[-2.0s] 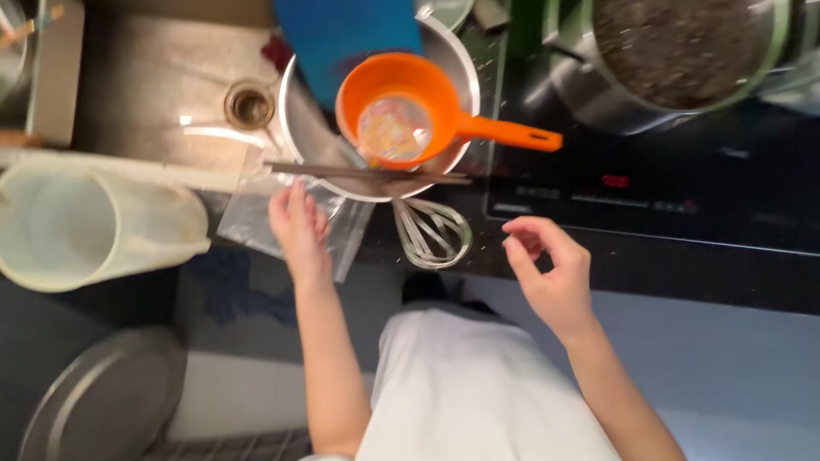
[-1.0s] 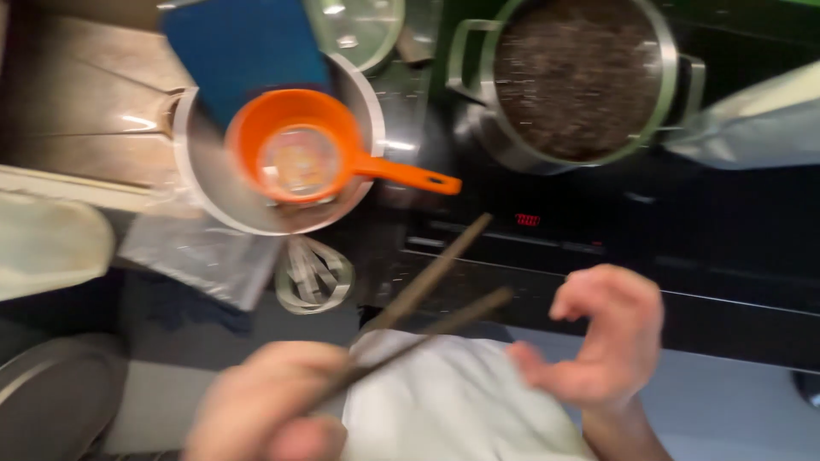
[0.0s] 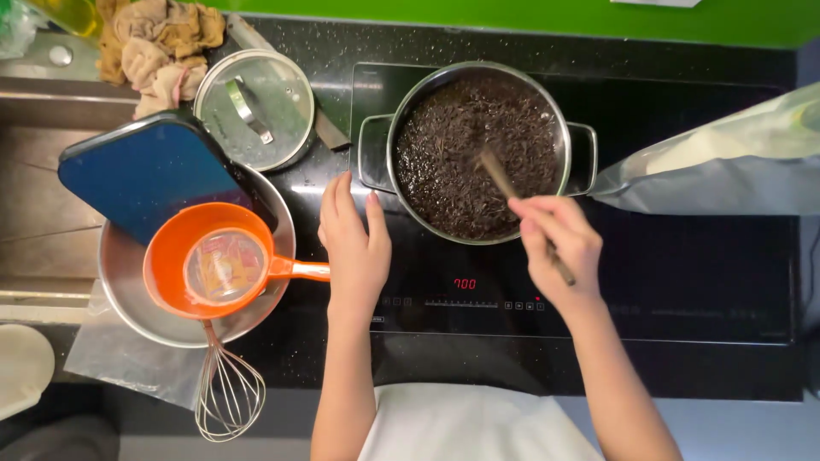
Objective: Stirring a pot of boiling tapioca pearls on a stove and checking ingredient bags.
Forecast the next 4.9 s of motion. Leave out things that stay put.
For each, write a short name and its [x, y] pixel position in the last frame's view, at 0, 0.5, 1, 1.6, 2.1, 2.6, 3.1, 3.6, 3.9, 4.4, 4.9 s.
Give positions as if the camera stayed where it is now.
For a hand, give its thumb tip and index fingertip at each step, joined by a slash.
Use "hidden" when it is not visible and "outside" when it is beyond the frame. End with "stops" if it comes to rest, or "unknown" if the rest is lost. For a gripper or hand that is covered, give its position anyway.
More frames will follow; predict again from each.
pair of wooden chopsticks: [525, 215] [617, 243] [524, 218] [544, 133] [575, 185] [491, 138] [562, 174] [484, 143] [538, 188] [489, 155] [627, 161]
right hand: [525, 215]/[518, 202] [638, 206]/[612, 219] [528, 208]/[518, 209] [554, 101]/[532, 117] [575, 152]/[557, 169] [483, 119]/[474, 130] [543, 152]/[537, 166] [483, 125]/[472, 136] [525, 168]/[519, 178] [490, 152]/[484, 154] [633, 116]/[613, 150]

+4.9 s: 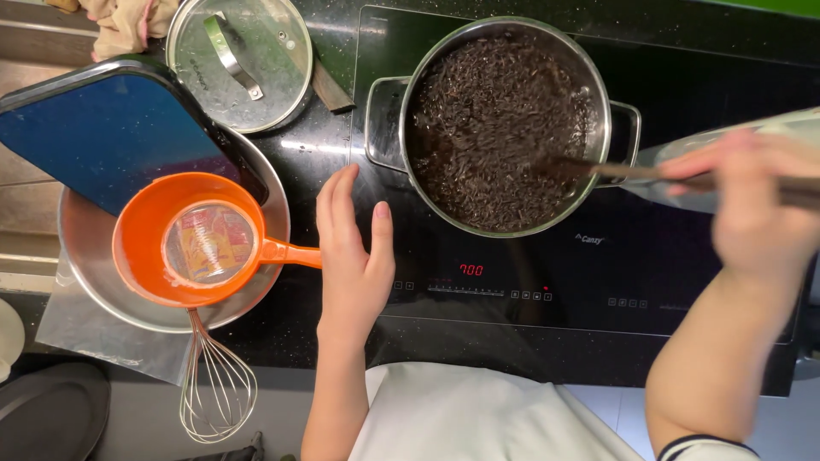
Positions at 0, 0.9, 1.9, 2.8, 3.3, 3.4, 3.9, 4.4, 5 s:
pair of wooden chopsticks: [679, 179] [633, 213] [603, 168] [564, 196] [616, 169] [597, 147] [539, 180] [583, 166] [566, 201]
left hand: [381, 206]/[354, 166] [385, 205]/[358, 165] [386, 203]/[358, 163] [394, 210]/[367, 167] [391, 213]/[363, 170] [392, 212]/[364, 168] stops
right hand: [710, 139]/[673, 173] [634, 187]/[611, 206] [601, 141]/[580, 155] [549, 187]/[534, 195] [611, 136]/[588, 161] [605, 116]/[581, 134] [532, 166]/[523, 167] [574, 152]/[556, 165] [550, 194]/[535, 199]

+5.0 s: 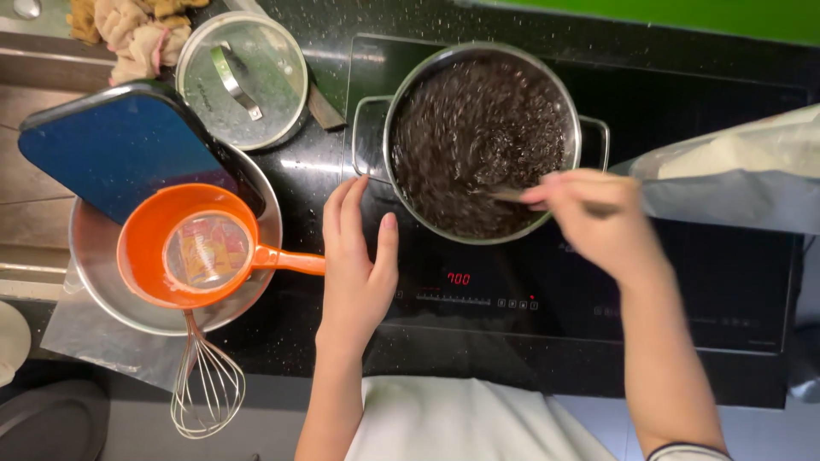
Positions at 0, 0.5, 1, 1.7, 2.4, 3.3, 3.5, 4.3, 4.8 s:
pair of wooden chopsticks: [551, 200] [531, 169] [548, 193] [618, 142] [526, 180] [587, 166] [600, 184] [636, 261] [644, 273]
left hand: [390, 215]/[365, 175] [389, 216]/[364, 175] [389, 217]/[362, 178] [390, 213]/[366, 173] [382, 214]/[356, 178] [408, 240]/[397, 214] [408, 262]/[411, 247] [429, 319]/[450, 272] [460, 320]/[486, 276]
right hand: [536, 193]/[523, 199] [528, 165]/[518, 171] [534, 187]/[521, 188] [614, 133]/[607, 131] [512, 158]/[501, 178] [575, 125]/[564, 155] [603, 151]/[578, 178] [691, 267]/[643, 260] [701, 279]/[648, 270]

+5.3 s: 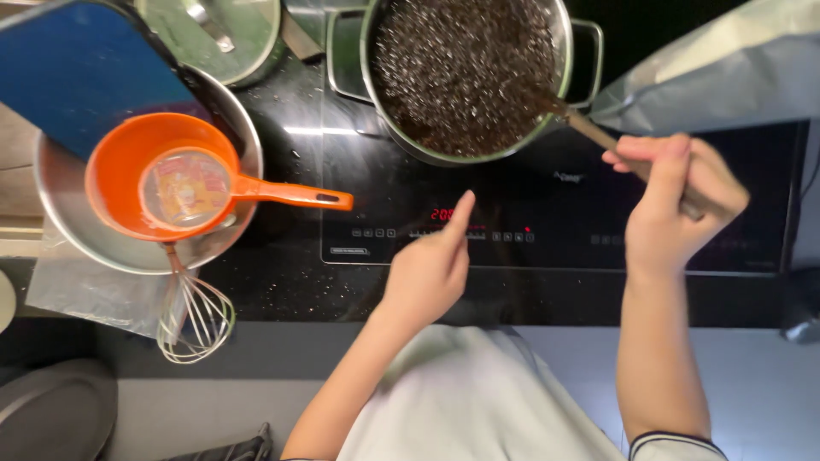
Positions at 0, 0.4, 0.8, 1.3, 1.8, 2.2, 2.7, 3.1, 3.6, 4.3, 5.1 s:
pair of wooden chopsticks: [624, 151] [591, 50] [481, 113] [500, 108] [540, 128] [523, 107] [502, 116] [473, 105] [521, 124] [506, 19] [529, 101]
left hand: [457, 254]/[468, 198] [343, 146]/[326, 101] [344, 112]/[323, 73] [351, 111]/[324, 72] [348, 110]/[320, 74] [346, 109]/[324, 74] [344, 104]/[319, 68] stops
right hand: [681, 139]/[632, 153] [605, 14]/[577, 37] [474, 87]/[462, 106] [498, 101]/[488, 104] [521, 110]/[508, 122] [509, 101]/[501, 110] [498, 116]/[487, 116] [463, 100]/[455, 105] [516, 126]/[506, 127] [475, 14]/[481, 18] [518, 70]/[502, 96]

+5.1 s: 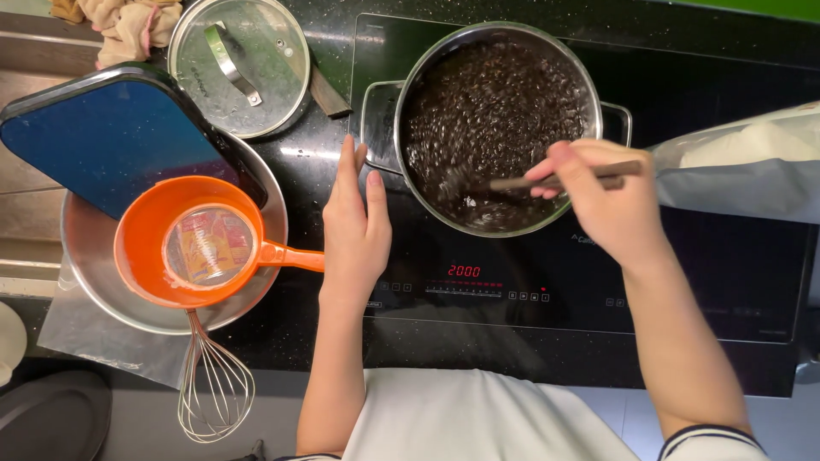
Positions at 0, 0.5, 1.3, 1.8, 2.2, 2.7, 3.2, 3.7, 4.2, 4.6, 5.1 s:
pair of wooden chopsticks: [564, 179] [620, 161] [544, 196] [617, 181] [574, 192] [569, 153] [557, 184] [574, 155] [564, 186] [586, 181] [659, 169]
right hand: [554, 149]/[535, 169] [634, 135]/[611, 151] [547, 191]/[535, 192] [600, 159]/[584, 170] [577, 159]/[558, 177] [564, 139]/[547, 154] [561, 167]/[545, 177] [562, 144]/[548, 156] [561, 168]/[547, 179] [553, 161]/[540, 177] [677, 137]/[643, 162]

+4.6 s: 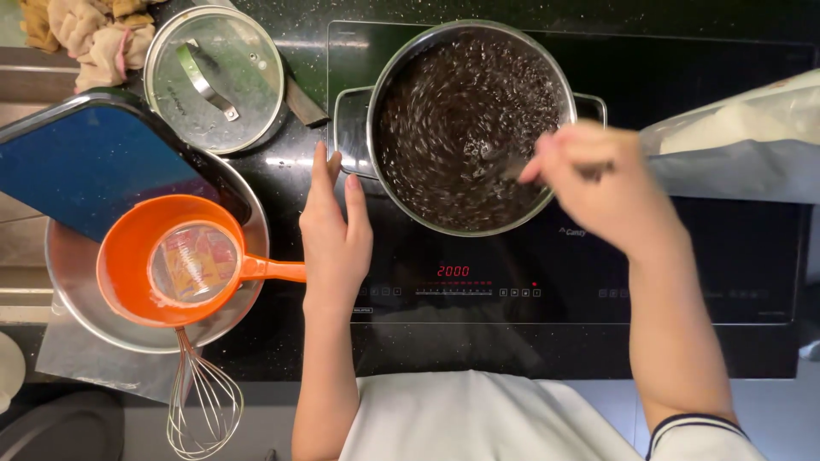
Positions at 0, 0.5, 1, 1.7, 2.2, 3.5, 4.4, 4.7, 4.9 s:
pair of wooden chopsticks: [561, 170] [628, 155] [597, 81] [569, 191] [491, 123] [594, 215] [603, 177] [654, 192] [624, 187]
left hand: [350, 177]/[317, 141] [351, 177]/[316, 143] [352, 178]/[319, 142] [352, 176]/[317, 140] [352, 178]/[317, 142] [360, 186]/[324, 146] [343, 253]/[297, 210] [329, 294]/[281, 253] [329, 319]/[285, 279]
right hand: [527, 152]/[516, 169] [643, 122]/[613, 148] [623, 62]/[591, 77] [571, 138]/[550, 176] [472, 89]/[460, 122] [593, 186]/[579, 197] [600, 141]/[572, 168] [730, 177]/[660, 191] [700, 183]/[640, 193]

